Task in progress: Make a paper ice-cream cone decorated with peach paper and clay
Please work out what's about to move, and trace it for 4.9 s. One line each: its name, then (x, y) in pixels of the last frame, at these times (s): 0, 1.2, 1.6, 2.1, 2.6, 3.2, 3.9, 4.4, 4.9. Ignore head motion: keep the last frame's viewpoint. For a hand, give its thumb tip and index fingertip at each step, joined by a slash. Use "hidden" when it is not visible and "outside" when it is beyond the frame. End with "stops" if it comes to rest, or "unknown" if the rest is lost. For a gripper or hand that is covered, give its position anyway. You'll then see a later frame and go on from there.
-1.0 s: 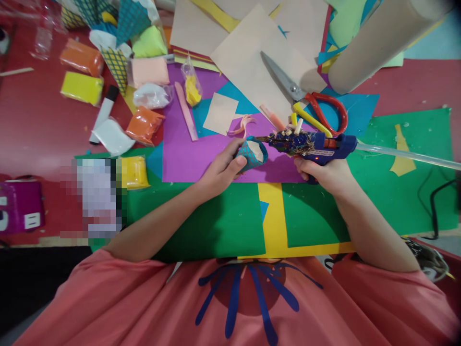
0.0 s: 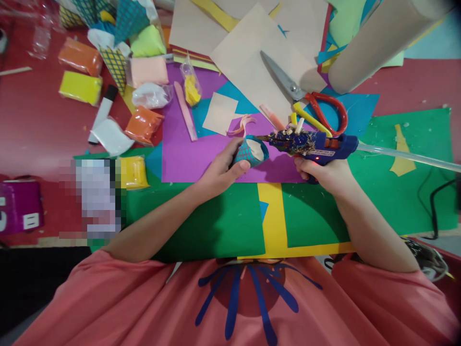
teal patterned paper cone: (251, 153) (251, 152) (253, 153) (253, 154) (253, 155) (254, 155) (253, 153) (247, 147) (196, 122)
blue hot glue gun: (318, 147) (321, 147) (322, 147) (321, 147) (321, 147) (322, 147) (324, 148) (390, 165) (396, 162)
left hand: (249, 161)/(252, 149) (251, 164)/(252, 147) (248, 159)/(251, 155) (246, 153)/(256, 155) (240, 149)/(253, 159) (239, 148)/(255, 155) (242, 147)/(250, 160) (249, 159)/(248, 143) (200, 124)/(209, 127)
right hand: (290, 161)/(300, 162) (290, 160)/(297, 162) (290, 161)/(298, 164) (289, 161)/(301, 165) (289, 160)/(299, 164) (290, 162)/(299, 165) (290, 164)/(295, 166) (369, 170)/(374, 173) unknown

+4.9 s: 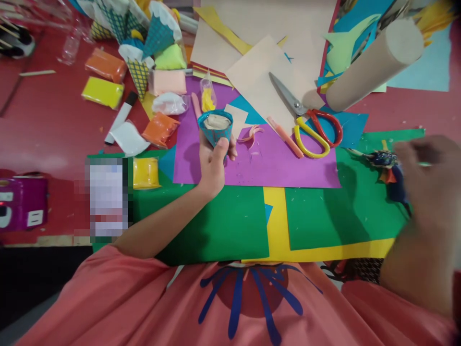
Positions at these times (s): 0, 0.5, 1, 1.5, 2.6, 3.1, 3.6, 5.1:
teal patterned paper cone: (216, 130) (225, 129) (250, 145) (253, 150) stops
blue hot glue gun: (384, 170) (391, 164) stops
folded peach paper piece: (250, 136) (249, 135) (287, 118) (292, 120) (282, 129) (289, 128) (280, 126) (269, 130)
left hand: (222, 132)/(224, 135) (235, 137)/(225, 132) (258, 159)/(248, 144) (259, 166)/(251, 144) stops

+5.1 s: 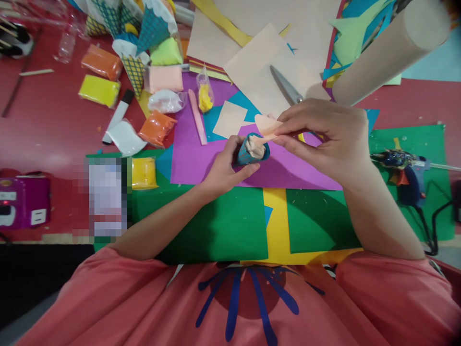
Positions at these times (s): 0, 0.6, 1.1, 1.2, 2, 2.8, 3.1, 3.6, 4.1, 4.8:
folded peach paper piece: (266, 129) (264, 144) (268, 144) (268, 144) (263, 159) (261, 159) stops
right hand: (268, 138)/(271, 143) (265, 145)/(263, 149) (267, 142)/(266, 147) (266, 142)/(269, 150) (258, 151)/(265, 164) (257, 154)/(258, 164) (261, 154)/(256, 165) (273, 150)/(262, 157) (266, 155)/(266, 147) (266, 157)/(262, 147)

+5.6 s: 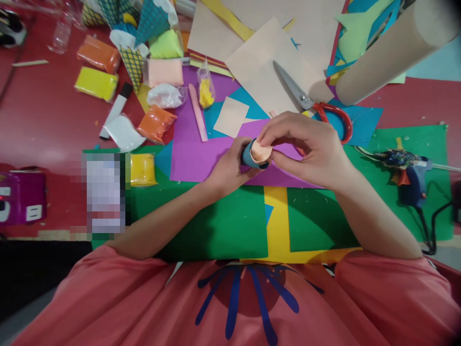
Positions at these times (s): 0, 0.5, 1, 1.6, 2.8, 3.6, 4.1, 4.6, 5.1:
folded peach paper piece: (261, 152) (261, 152) (262, 153) (256, 141) (262, 144) (260, 139) (262, 139) (262, 138) (260, 135)
right hand: (263, 152)/(263, 156) (261, 153)/(261, 158) (270, 152)/(264, 159) (272, 144)/(258, 145) (262, 152)/(264, 162) (271, 138)/(264, 142) (266, 147)/(268, 146) (268, 145)/(269, 132) (264, 147)/(259, 153)

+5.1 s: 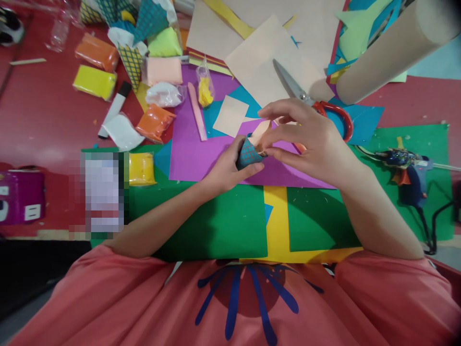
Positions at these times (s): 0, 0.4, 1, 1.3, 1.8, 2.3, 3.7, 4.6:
folded peach paper piece: (260, 134) (260, 135) (260, 135) (258, 136) (256, 133) (254, 133) (261, 149) (261, 151)
left hand: (265, 166)/(256, 148) (266, 166)/(253, 144) (266, 165)/(251, 144) (264, 164)/(251, 143) (264, 161)/(247, 144) (262, 160)/(246, 138) (265, 175)/(257, 164) (266, 174)/(263, 157)
right hand: (264, 146)/(259, 153) (261, 147)/(254, 154) (262, 147)/(257, 155) (259, 148)/(253, 158) (260, 142)/(255, 154) (255, 144)/(250, 152) (266, 134)/(255, 139) (266, 144)/(260, 147)

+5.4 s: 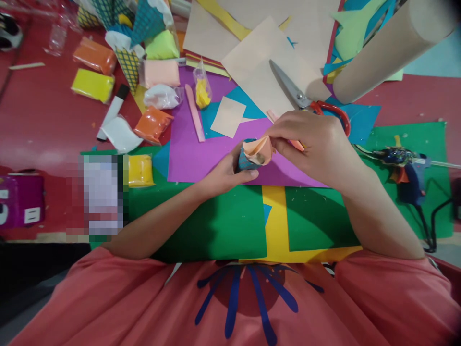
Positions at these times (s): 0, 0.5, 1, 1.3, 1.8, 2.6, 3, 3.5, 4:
folded peach paper piece: (259, 150) (259, 149) (257, 145) (256, 143) (257, 144) (258, 144) (257, 143) (256, 141) (255, 140)
left hand: (262, 172)/(258, 155) (260, 173)/(261, 151) (260, 170)/(260, 151) (262, 167)/(259, 147) (261, 168)/(258, 151) (261, 169)/(261, 147) (262, 168)/(259, 150) (262, 163)/(254, 144) (262, 162)/(253, 145)
right hand: (268, 136)/(262, 154) (275, 137)/(268, 144) (272, 144)/(277, 147) (272, 146)/(273, 144) (265, 146)/(258, 155) (264, 150)/(255, 159) (259, 149)/(255, 158) stops

